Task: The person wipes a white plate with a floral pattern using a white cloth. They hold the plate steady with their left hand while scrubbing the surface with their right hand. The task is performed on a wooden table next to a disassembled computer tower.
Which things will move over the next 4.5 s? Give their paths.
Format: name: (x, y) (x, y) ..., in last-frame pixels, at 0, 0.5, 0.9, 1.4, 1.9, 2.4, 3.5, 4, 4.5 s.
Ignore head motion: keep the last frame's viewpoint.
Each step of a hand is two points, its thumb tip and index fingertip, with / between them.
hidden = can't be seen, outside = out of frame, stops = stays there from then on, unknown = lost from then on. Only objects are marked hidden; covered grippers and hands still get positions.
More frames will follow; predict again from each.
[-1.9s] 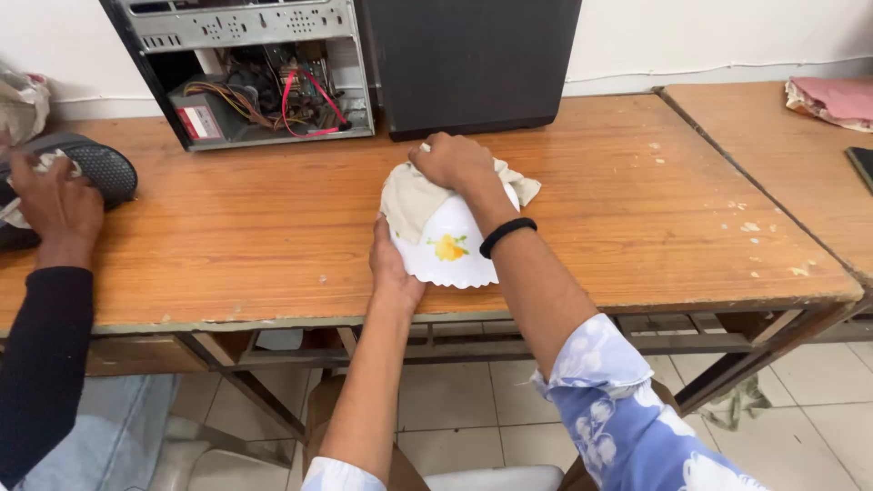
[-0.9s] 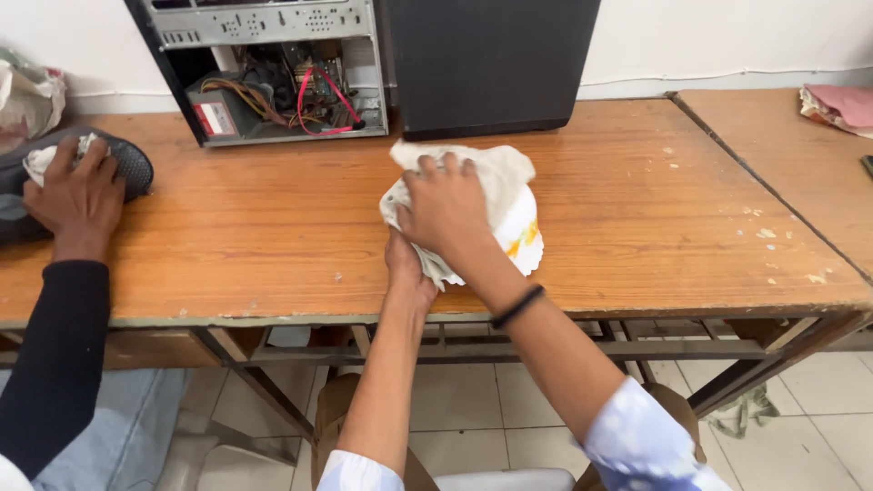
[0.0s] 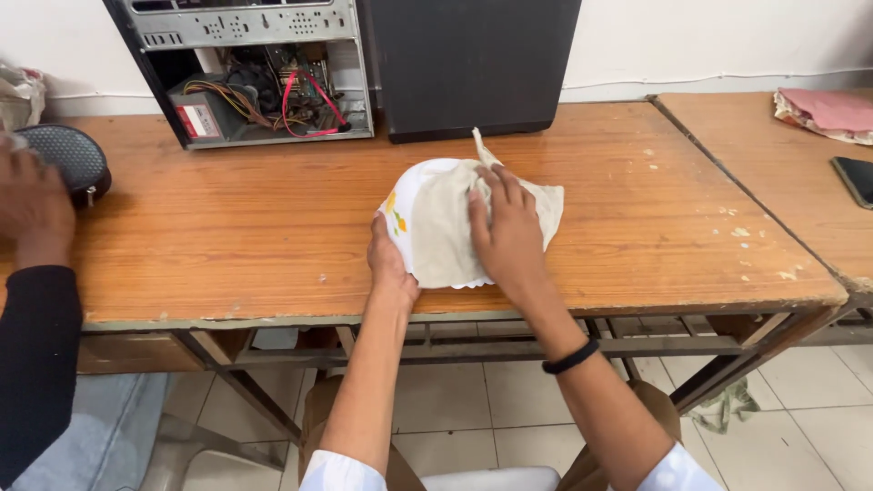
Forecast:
white floral bowl with scalloped rim: (453, 224) (455, 228) (456, 229) (457, 231) (457, 236) (458, 233) (455, 235) (460, 240) (461, 231)
off-white cloth: (477, 222) (434, 196) (467, 197) (439, 208) (446, 199) (463, 220) (491, 230) (449, 219) (476, 209)
right hand: (476, 195)/(481, 170) (381, 184)/(399, 159) (458, 161)/(475, 155) (372, 204)/(389, 157) (420, 157)/(433, 154) (443, 189)/(455, 161) (498, 209)/(502, 184) (394, 223)/(396, 187) (480, 174)/(474, 165)

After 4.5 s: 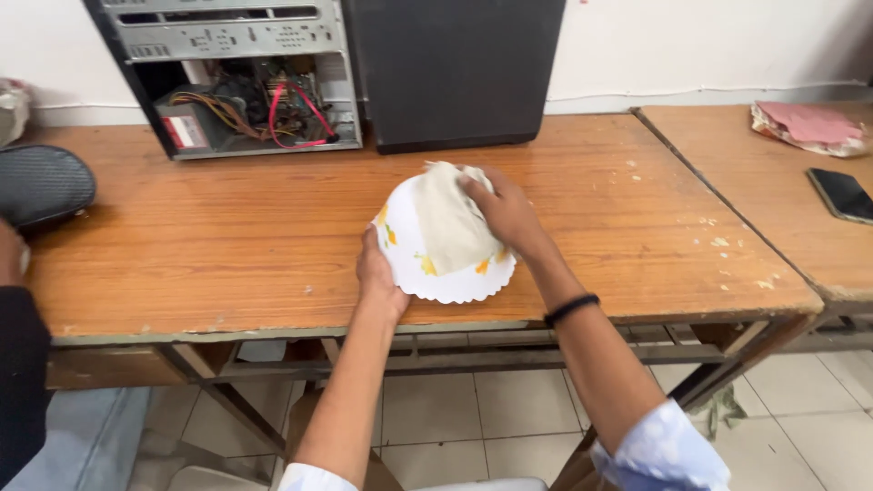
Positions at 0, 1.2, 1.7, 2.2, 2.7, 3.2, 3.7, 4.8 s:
off-white cloth: (458, 215) (455, 204) (458, 248) (400, 220) (453, 207) (439, 233) (413, 218) (475, 66)
left hand: (367, 229)/(397, 221) (360, 231)/(388, 226) (358, 230)/(395, 225) (352, 232)/(386, 221) (350, 237)/(386, 219) stops
right hand: (460, 181)/(456, 173) (447, 177)/(451, 180) (407, 270)/(439, 214) (353, 210)/(360, 189) (444, 173)/(461, 168) (380, 265)/(390, 212) (384, 184)/(399, 149) (455, 119)/(463, 67)

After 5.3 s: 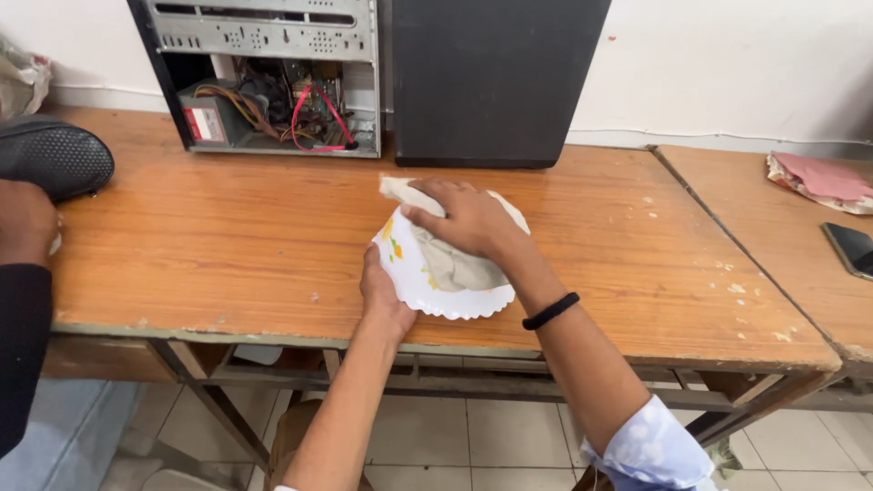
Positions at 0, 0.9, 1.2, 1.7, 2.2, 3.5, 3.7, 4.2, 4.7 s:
white floral bowl with scalloped rim: (446, 255) (449, 257) (450, 257) (458, 250) (453, 254) (431, 233) (447, 242) (482, 238) (479, 234)
off-white cloth: (460, 237) (468, 211) (493, 248) (447, 238) (456, 214) (424, 219) (446, 218) (519, 235) (519, 236)
left hand: (372, 245)/(408, 229) (375, 249)/(405, 234) (374, 241)/(409, 229) (404, 239)/(419, 232) (379, 243)/(413, 236) (373, 253)/(403, 234) (384, 251)/(413, 239) (426, 231)/(430, 246) (433, 227)/(424, 244)
right hand: (406, 212)/(416, 184) (438, 172)/(455, 182) (473, 200)/(481, 188) (378, 228)/(406, 219) (419, 175)/(443, 186) (368, 203)/(396, 186) (397, 187)/(427, 186) (507, 185)/(511, 184) (517, 190)/(515, 186)

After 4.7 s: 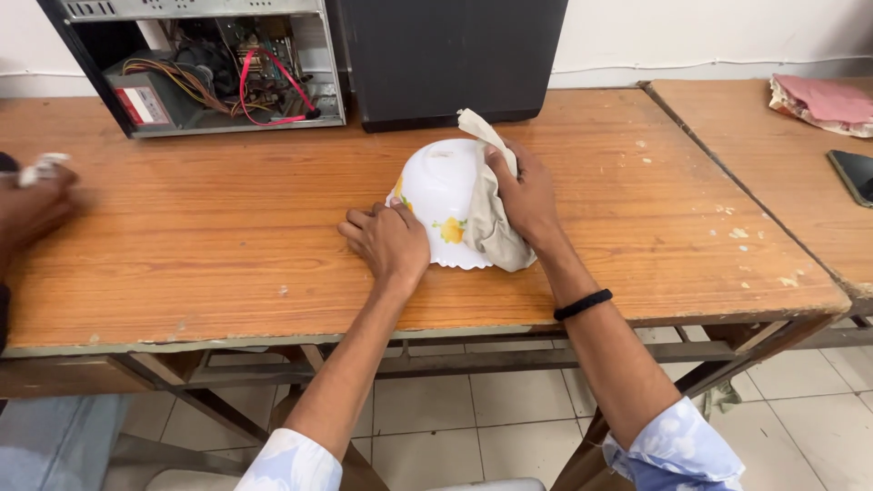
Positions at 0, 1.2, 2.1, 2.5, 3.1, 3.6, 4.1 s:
white floral bowl with scalloped rim: (453, 205) (454, 209) (456, 210) (473, 222) (472, 221) (470, 224) (469, 215)
off-white cloth: (496, 203) (489, 207) (508, 189) (469, 176) (536, 205) (482, 190) (488, 199)
left hand: (398, 201)/(392, 221) (430, 156)/(432, 148) (422, 168)/(409, 149) (433, 169)/(432, 151) (432, 172)/(449, 152) (426, 174)/(431, 157) (423, 171)/(433, 159)
right hand: (489, 149)/(488, 144) (454, 178)/(458, 146) (500, 141)/(488, 156) (433, 147)/(465, 139) (526, 155)/(506, 185) (440, 156)/(460, 150) (451, 176)/(456, 144)

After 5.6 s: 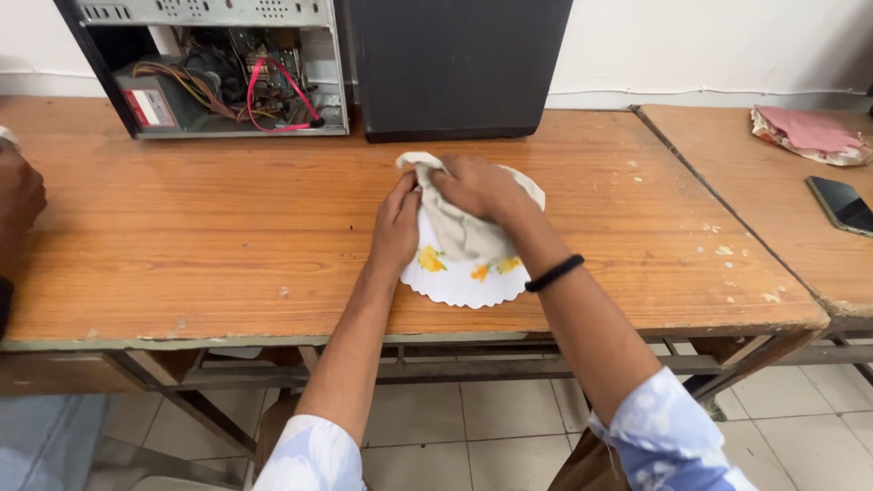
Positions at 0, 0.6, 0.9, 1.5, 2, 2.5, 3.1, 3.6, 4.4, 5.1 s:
white floral bowl with scalloped rim: (467, 240) (461, 240) (461, 239) (463, 239) (470, 238) (472, 238) (479, 239) (473, 238) (463, 225) (469, 219)
off-white cloth: (472, 209) (466, 214) (498, 235) (479, 206) (478, 233) (539, 232) (498, 235) (524, 255) (505, 225) (495, 221)
left hand: (414, 189)/(425, 174) (408, 191)/(423, 186) (413, 190)/(431, 173) (410, 189)/(427, 174) (416, 192)/(430, 177) (431, 199)/(448, 184) (443, 203)/(447, 187) (441, 204)/(460, 188) (418, 188)/(407, 161) (412, 187)/(413, 168)
right hand: (435, 172)/(444, 176) (425, 176)/(437, 168) (474, 192)/(482, 167) (440, 155)/(462, 169) (436, 190)/(458, 166) (531, 186)/(548, 196) (465, 201)/(486, 164) (519, 205)/(508, 209) (483, 177)/(483, 195) (444, 195)/(471, 208)

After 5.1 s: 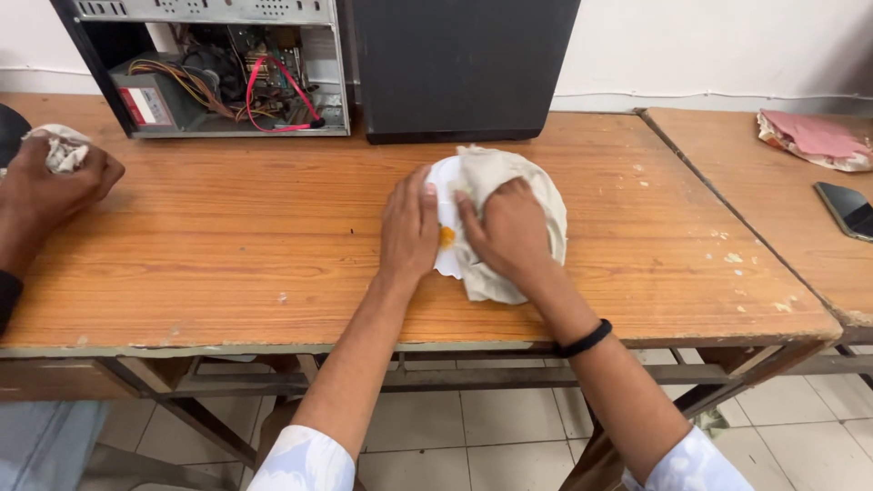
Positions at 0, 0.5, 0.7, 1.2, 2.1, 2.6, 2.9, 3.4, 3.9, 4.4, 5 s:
white floral bowl with scalloped rim: (482, 220) (468, 219) (476, 220) (463, 217) (471, 226) (467, 221) (463, 223) (472, 221) (466, 226) (471, 225) (474, 214)
off-white cloth: (509, 222) (506, 219) (529, 210) (509, 216) (494, 209) (497, 177) (478, 210) (487, 164) (496, 218) (519, 210) (535, 227)
left hand: (427, 187)/(427, 168) (419, 188)/(414, 169) (410, 186)/(420, 187) (424, 190)/(408, 168) (433, 189)/(429, 166) (431, 187)/(423, 162) (419, 192)/(415, 161) (428, 193)/(424, 165) (427, 194)/(424, 167) (431, 197)/(419, 169) (405, 187)/(412, 183)
right hand: (459, 196)/(484, 209) (480, 172)/(483, 154) (508, 152)/(515, 165) (497, 157)/(497, 184) (452, 165)/(474, 178) (465, 123)/(484, 145) (412, 163)/(447, 189) (466, 112)/(483, 139) (442, 176)/(473, 204) (505, 148)/(499, 173) (528, 168)/(519, 197)

